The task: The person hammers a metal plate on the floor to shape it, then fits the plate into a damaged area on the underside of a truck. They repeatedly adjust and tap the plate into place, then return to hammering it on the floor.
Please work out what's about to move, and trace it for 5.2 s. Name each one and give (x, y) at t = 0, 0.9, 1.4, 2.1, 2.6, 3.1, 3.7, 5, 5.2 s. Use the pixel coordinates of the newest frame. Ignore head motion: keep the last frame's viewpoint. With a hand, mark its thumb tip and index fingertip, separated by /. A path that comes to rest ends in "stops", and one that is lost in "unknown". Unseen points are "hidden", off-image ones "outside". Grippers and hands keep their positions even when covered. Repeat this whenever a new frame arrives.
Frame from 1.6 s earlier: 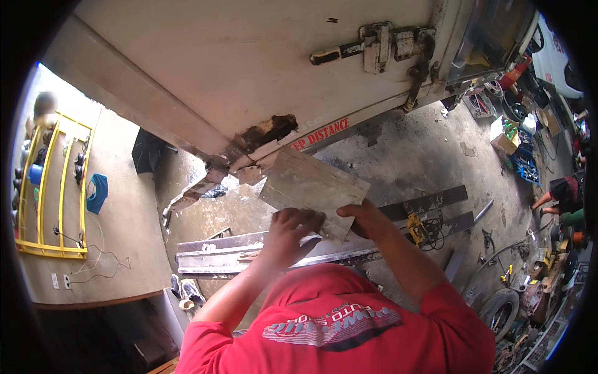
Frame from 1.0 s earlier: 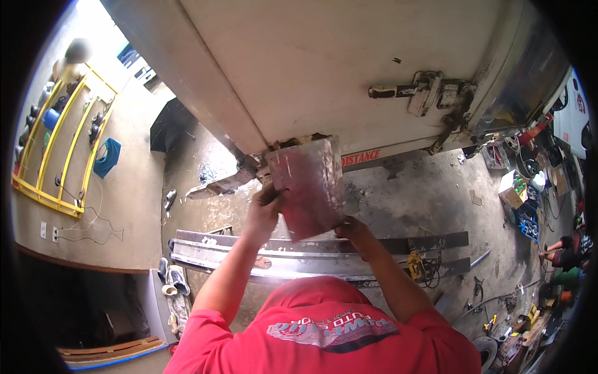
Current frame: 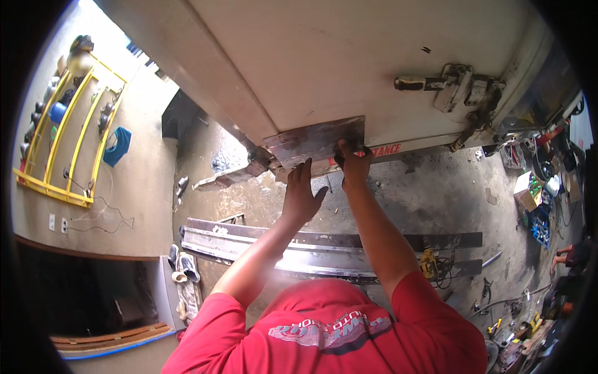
rectangular sheet metal plate: (316, 141) (318, 141) (335, 208) (318, 150) (320, 138) (321, 140) (319, 138) stops
left hand: (325, 189)/(307, 157) (327, 179)/(301, 147) (300, 228)/(301, 220) (283, 162)/(273, 155) (320, 156)/(316, 145) (317, 149)/(314, 149) (316, 148)/(314, 146) (313, 149)/(308, 149) (314, 149)/(310, 148)
right hand: (341, 142)/(358, 144) (354, 143)/(361, 143) (373, 210)/(367, 208) (366, 126)/(362, 128) (358, 126)/(356, 126) (338, 150)/(347, 134) (327, 162)/(340, 124) (334, 171)/(355, 141) (328, 175)/(344, 138)

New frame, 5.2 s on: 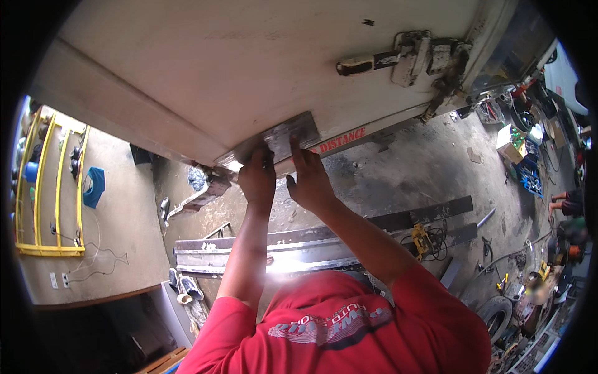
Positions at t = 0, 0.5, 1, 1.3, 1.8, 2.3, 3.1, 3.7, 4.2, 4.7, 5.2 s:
rusty white door hinge strap: (194, 201) (194, 201) (194, 201) (215, 205) (261, 171) (257, 161) stops
left hand: (271, 154)/(266, 154) (270, 157)/(266, 155) (254, 180)/(241, 164) (215, 224)/(201, 217) (271, 177)/(261, 172) (268, 157)/(262, 163) (275, 155)/(280, 164) (272, 152)/(279, 154) (272, 152)/(278, 154) (270, 153)/(277, 151) (261, 151)/(275, 150)
right hand: (290, 178)/(297, 137) (283, 177)/(295, 132) (286, 172)/(295, 127) (283, 175)/(291, 129) (286, 170)/(292, 129) (294, 176)/(300, 141) (294, 146)/(306, 140) (295, 143)/(310, 138) (295, 148)/(311, 134) (305, 136)/(325, 120) (299, 136)/(297, 117)

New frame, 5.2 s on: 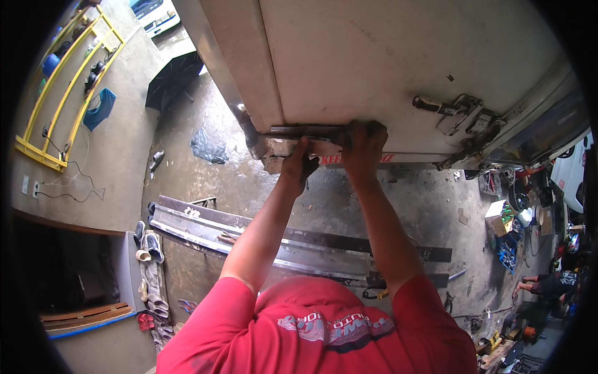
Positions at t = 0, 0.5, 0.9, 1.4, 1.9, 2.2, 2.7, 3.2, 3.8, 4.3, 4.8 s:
rectangular sheet metal plate: (322, 133) (350, 155) (329, 141) (323, 137) (326, 130) (323, 132) (379, 207) (370, 233) (354, 199) (323, 153) (324, 134)
rusty white door hinge strap: (301, 147) (295, 164) (289, 178) (297, 171) (306, 147) (305, 147) (270, 193) (263, 202) (263, 202) (254, 189) (299, 160)
left hand: (302, 139)/(310, 144) (282, 180)/(294, 176) (273, 177)/(287, 177) (300, 176)/(301, 170) (316, 153)/(310, 146) (312, 155)/(306, 146) (287, 219)/(295, 211) (333, 226)/(340, 219) (308, 206)/(307, 185) (269, 224)/(242, 192) (317, 183)/(287, 150)
right hand: (344, 139)/(352, 123) (382, 155)/(390, 149) (357, 136)/(365, 128) (352, 130)/(363, 122) (351, 130)/(366, 122) (355, 135)/(367, 127) (403, 231)/(402, 226) (378, 251)/(403, 242) (385, 206)/(395, 203) (358, 137)/(366, 129) (351, 127)/(362, 118)

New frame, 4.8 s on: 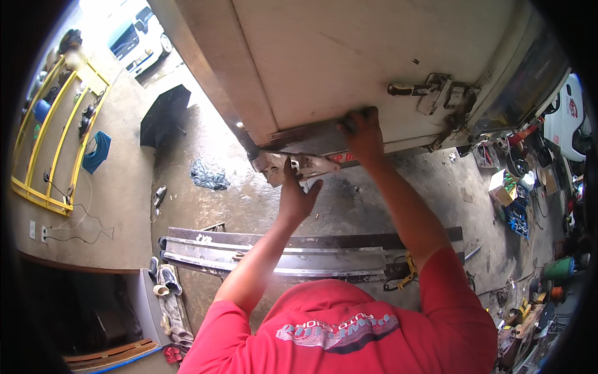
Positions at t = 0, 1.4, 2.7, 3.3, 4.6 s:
rusty white door hinge strap: (299, 165) (301, 150) (302, 156) stops
left hand: (319, 183)/(287, 158) (308, 175)/(289, 138) (286, 136)/(281, 142) (281, 136)/(276, 138) (279, 138)/(273, 140)
right hand: (341, 126)/(349, 116) (342, 125)/(355, 112) (341, 124)/(355, 111) (344, 122)/(360, 109) (353, 127)/(355, 118)

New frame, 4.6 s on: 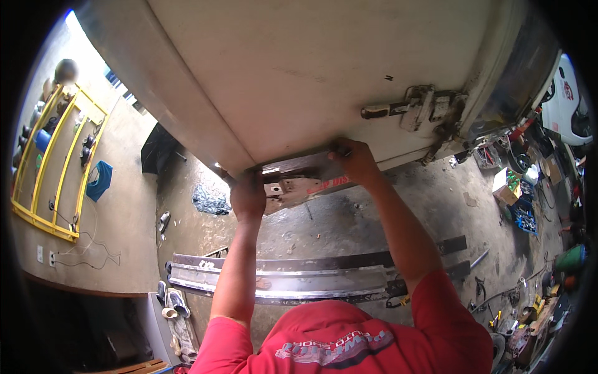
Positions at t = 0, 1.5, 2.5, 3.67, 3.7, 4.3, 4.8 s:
rectangular sheet metal plate: (296, 165) (388, 323) (393, 346) (419, 351) (424, 349) outside hidden
left hand: (260, 172)/(255, 172) (393, 309)/(389, 301) (405, 343)/(395, 348) (436, 339)/(426, 345) (438, 338)/(428, 344) (451, 364)/outside (456, 373)/outside
right hand: (332, 154)/(334, 144) outside outside outside outside outside outside

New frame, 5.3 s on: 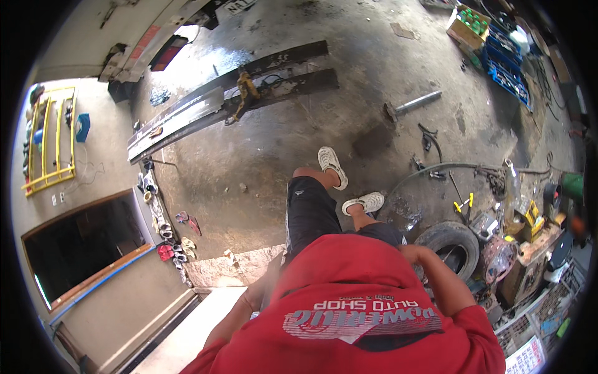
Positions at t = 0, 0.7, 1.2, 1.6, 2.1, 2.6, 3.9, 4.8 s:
rectangular sheet metal plate: hidden (264, 218) (265, 222) (266, 136) (297, 73) hidden (338, 142) (356, 131)
wooden-handled hammer: hidden hidden hidden hidden hidden outside (339, 246) (352, 164)
left hand: (272, 265)/(286, 272) (259, 221)/(270, 232) (267, 211)/(278, 221) (273, 109)/(273, 121) (300, 53)/(293, 69) (303, 49)/(290, 55) (357, 147)/(355, 139) (362, 124)/(359, 120)
right hand: (387, 262)/(386, 260) (359, 213)/(361, 210) (374, 215)/(373, 212) (393, 175)/(391, 179) outside outside (330, 261)/(330, 262) (346, 170)/(347, 173)

